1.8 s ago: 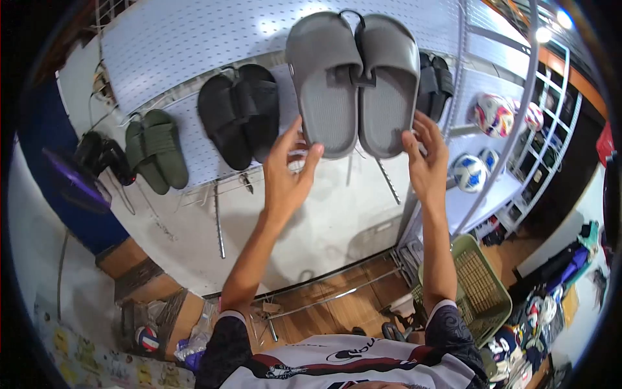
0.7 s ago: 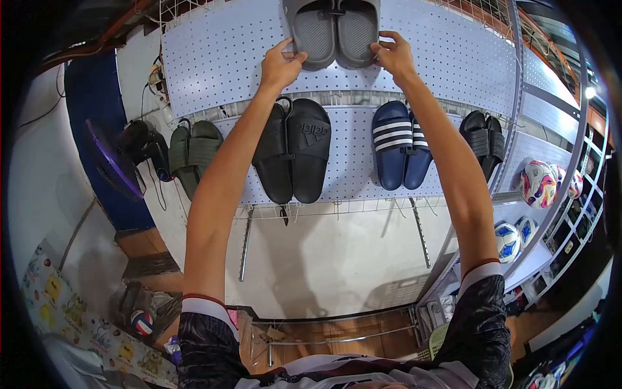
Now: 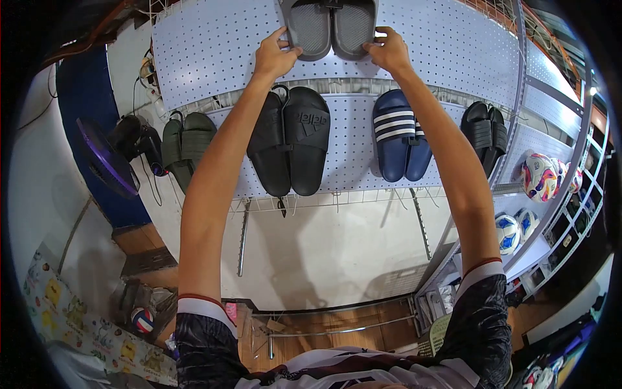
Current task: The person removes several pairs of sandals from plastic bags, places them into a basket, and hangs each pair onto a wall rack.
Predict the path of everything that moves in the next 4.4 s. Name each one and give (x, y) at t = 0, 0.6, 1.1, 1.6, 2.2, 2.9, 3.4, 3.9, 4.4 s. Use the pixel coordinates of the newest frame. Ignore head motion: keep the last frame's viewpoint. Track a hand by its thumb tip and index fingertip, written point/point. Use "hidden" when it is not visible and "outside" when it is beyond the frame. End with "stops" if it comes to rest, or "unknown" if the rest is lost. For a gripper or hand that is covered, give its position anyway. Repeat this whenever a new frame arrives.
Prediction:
pair of gray slide sandals: (329, 19) (328, 33) stops
green basket cart with black handle: (437, 336) (437, 336) (437, 336) (464, 365) outside outside outside outside outside
left hand: (301, 50)/(284, 28) (289, 101)/(266, 62) (339, 355)/(334, 360) outside/(389, 382) outside outside/(280, 388) (256, 380)/(259, 360) (283, 363)/(296, 346) (320, 386)/(336, 376)
right hand: (362, 44)/(376, 31) (407, 120)/(421, 98) outside outside outside outside outside outside outside

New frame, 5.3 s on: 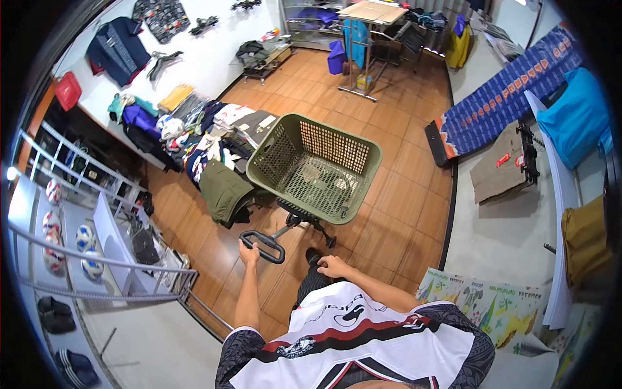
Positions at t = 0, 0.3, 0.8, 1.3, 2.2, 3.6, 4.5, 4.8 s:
green basket cart with black handle: (315, 169) (329, 139) (341, 95) (344, 65) (308, 39) (243, 35) (222, 36) (219, 37)
left hand: (256, 243)/(239, 238) (279, 207)/(261, 204) (312, 160)/(295, 149) (334, 123)/(325, 112) (337, 71)/(332, 69) (269, 47)/(267, 49) (242, 46)/(240, 48) (239, 46)/(237, 48)
right hand: (318, 270)/(320, 263) (315, 234)/(316, 228) (328, 167)/(334, 163) (356, 117)/(360, 115) (349, 63)/(352, 60) (279, 40)/(278, 39) (252, 40)/(252, 40) (249, 41)/(249, 41)

